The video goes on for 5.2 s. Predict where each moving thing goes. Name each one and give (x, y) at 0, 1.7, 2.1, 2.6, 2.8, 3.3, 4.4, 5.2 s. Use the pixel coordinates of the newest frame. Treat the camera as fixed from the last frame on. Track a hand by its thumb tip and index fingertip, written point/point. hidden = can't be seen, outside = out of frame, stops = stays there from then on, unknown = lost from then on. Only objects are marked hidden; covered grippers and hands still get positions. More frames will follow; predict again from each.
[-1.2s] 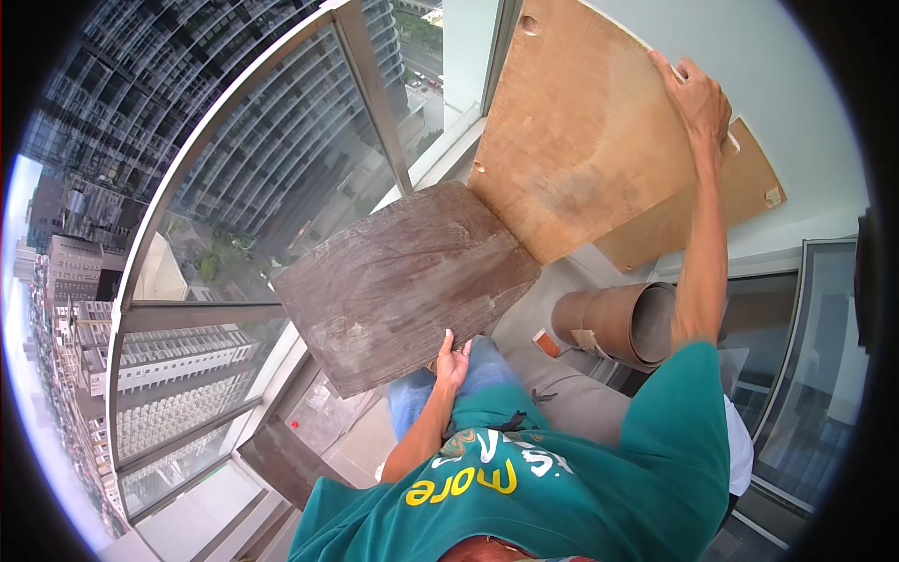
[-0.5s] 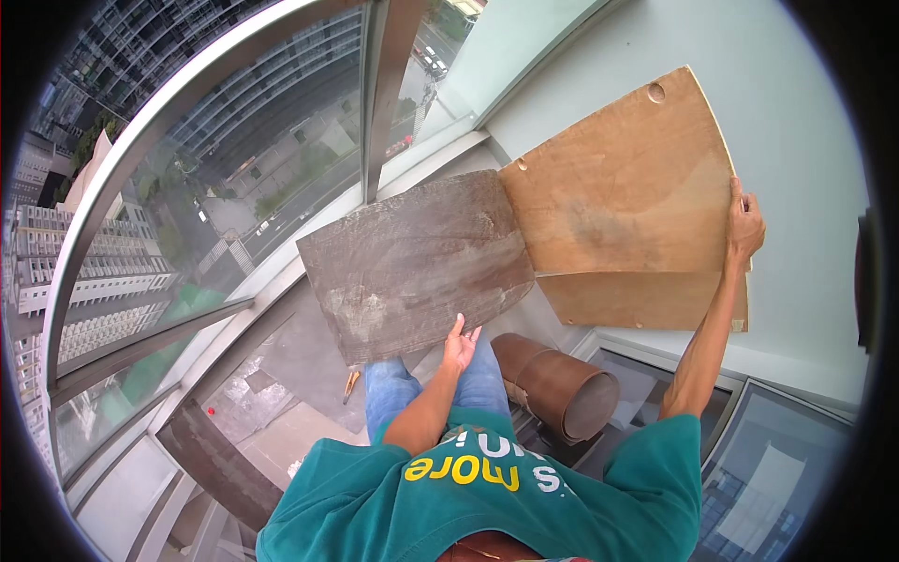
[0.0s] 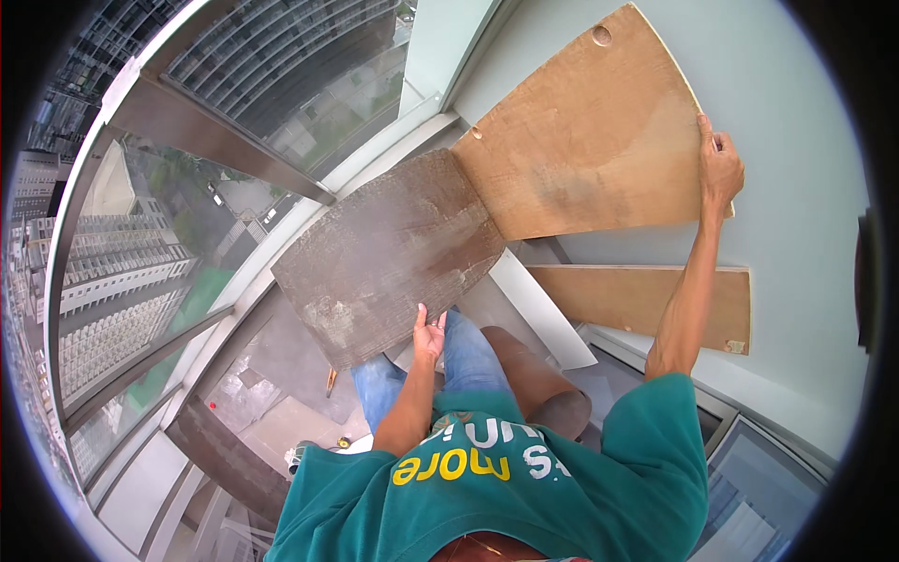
large plywood door panel: (583, 155) (578, 139) (596, 136) (610, 152) stops
worn dark brown laminate sheet: (393, 256) (406, 249) (411, 248) (429, 230) (433, 201) (431, 121) (420, 241) (455, 210)
yellow utility knife: (332, 379) (332, 379) (332, 379) (332, 379) (332, 379) (330, 383) (503, 192) (532, 232)
left hand: (420, 304)/(425, 300) (441, 294)/(444, 290) (454, 291)/(456, 286) (450, 284)/(458, 280) (451, 276)/(458, 268) (464, 250)/(472, 247) (429, 326)/(430, 329) (419, 344)/(423, 348)
right hand: (698, 117)/(708, 154) (702, 99)/(704, 103) (677, 79)/(683, 71) (361, 300)/(364, 297) (338, 338)/(342, 333) (344, 364)/(332, 363) (503, 211)/(505, 209) (516, 252)/(514, 255)

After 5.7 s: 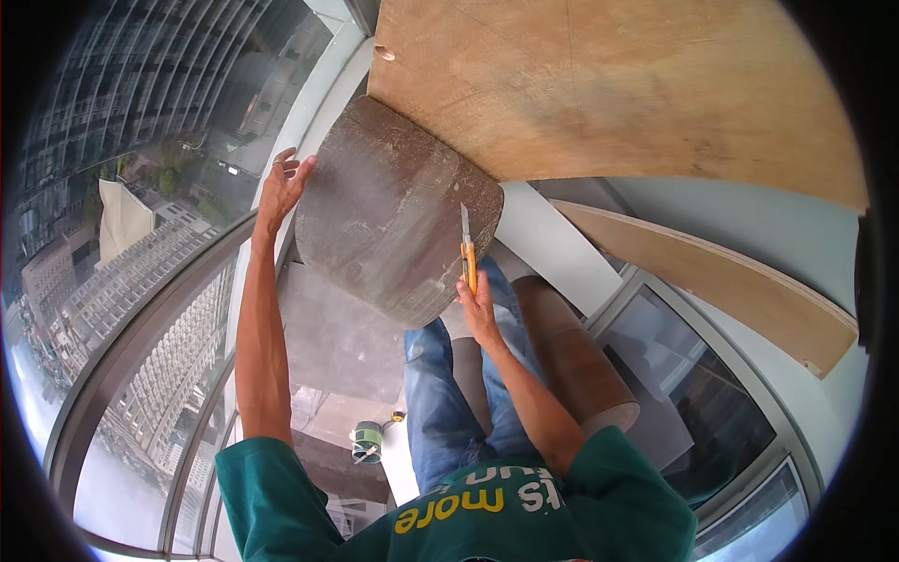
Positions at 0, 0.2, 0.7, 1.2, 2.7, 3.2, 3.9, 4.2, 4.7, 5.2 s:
worn dark brown laminate sheet: (393, 211) (397, 206) (398, 192) stops
yellow utility knife: (468, 256) (468, 258) (512, 188) (534, 210) (444, 129) (425, 121) (399, 110) (385, 101) (387, 105) (408, 115)
left hand: (309, 162)/(290, 157) (321, 181)/(314, 188) (315, 188)/(311, 193) (318, 189)/(314, 192) (323, 192)/(318, 196) (321, 193)/(314, 198) (327, 195)/(319, 198) (323, 196)/(314, 199) stops
right hand: (458, 280)/(461, 278) (469, 287)/(473, 280) (520, 204)/(528, 201) (549, 226)/(550, 215) (464, 153)/(448, 128) (448, 144)/(434, 121) (417, 122)/(405, 104) (409, 120)/(394, 98) (403, 120)/(391, 102) (424, 132)/(411, 112)

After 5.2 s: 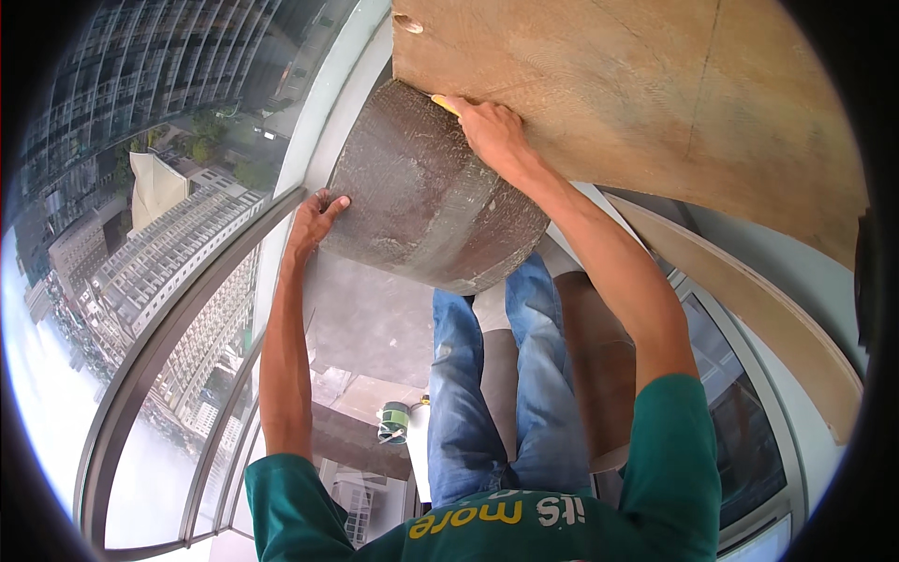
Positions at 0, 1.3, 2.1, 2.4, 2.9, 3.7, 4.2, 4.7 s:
yellow utility knife: (444, 103) (561, 184) (471, 119) (544, 169) (485, 130) (431, 97) (417, 89) (422, 89)
right hand: (464, 120)/(448, 96) (590, 213)/(574, 181) (496, 139)/(479, 112) (555, 183)/(542, 158) (506, 147)/(492, 122) (453, 117)/(436, 93) (439, 105)/(423, 86) (443, 101)/(429, 80)

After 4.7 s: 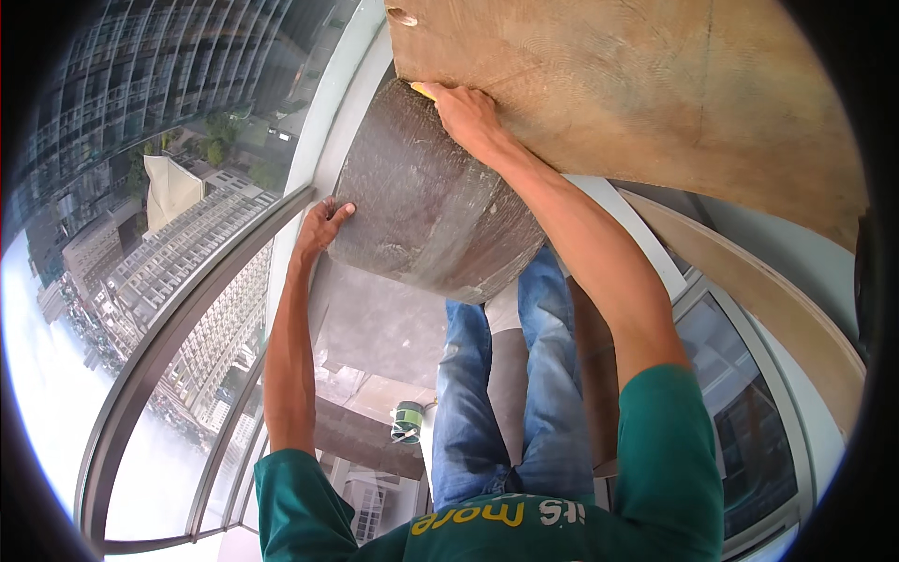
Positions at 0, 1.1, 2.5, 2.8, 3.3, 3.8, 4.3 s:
yellow utility knife: (423, 90) (590, 201) (536, 158) (462, 106) (455, 98) (445, 103) (431, 98)
right hand: (445, 101)/(430, 80) (607, 218)/(594, 191) (552, 171)/(531, 144) (482, 124)/(465, 99) (478, 111)/(460, 91) (466, 111)/(447, 90) (451, 110)/(433, 90)

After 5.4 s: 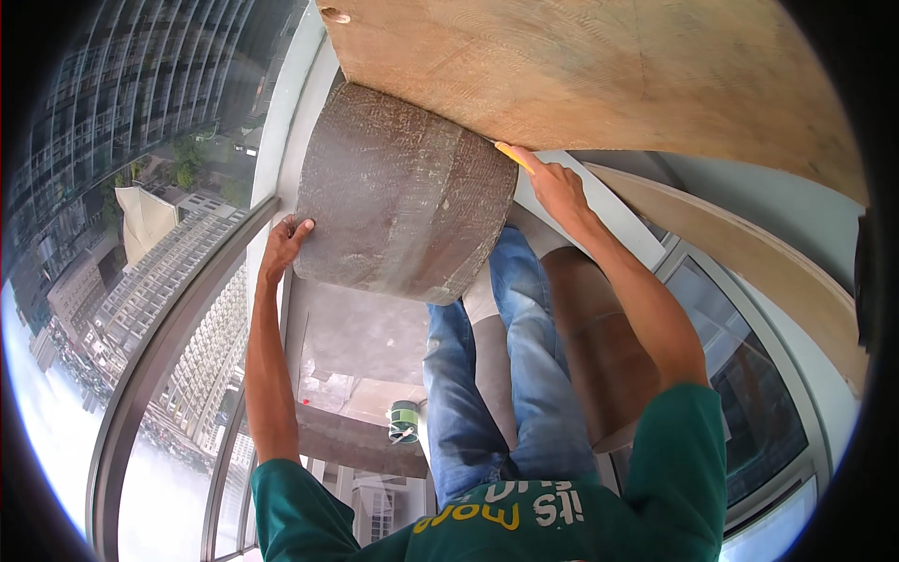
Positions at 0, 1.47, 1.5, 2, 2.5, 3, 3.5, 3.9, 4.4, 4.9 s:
yellow utility knife: (513, 155) (549, 174) (558, 180) (451, 119) (419, 104) (401, 94) (399, 95) (384, 92) (437, 119) (559, 178)
right hand: (536, 173)/(518, 148) (566, 187)/(551, 161) (572, 192)/(559, 166) (473, 137)/(453, 113) (439, 118)/(422, 99) (422, 105)/(406, 88) (419, 104)/(401, 87) (405, 96)/(386, 81) (458, 131)/(442, 110) (574, 194)/(559, 170)

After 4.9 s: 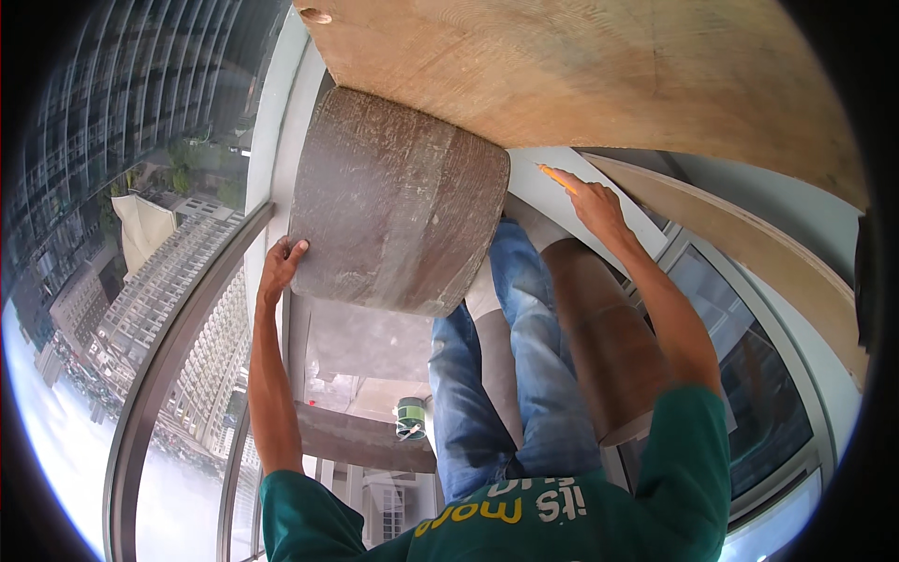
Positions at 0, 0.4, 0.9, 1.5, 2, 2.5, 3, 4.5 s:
yellow utility knife: (556, 177) (510, 151) (500, 147) (469, 128) (440, 114) (410, 103) (388, 94) (353, 98)
right hand: (572, 193)/(556, 169) (535, 171)/(517, 143) (525, 169)/(507, 142) (492, 144)/(471, 118) (461, 126)/(440, 102) (430, 113)/(412, 94) (410, 101)/(389, 84) (373, 106)/(353, 89)

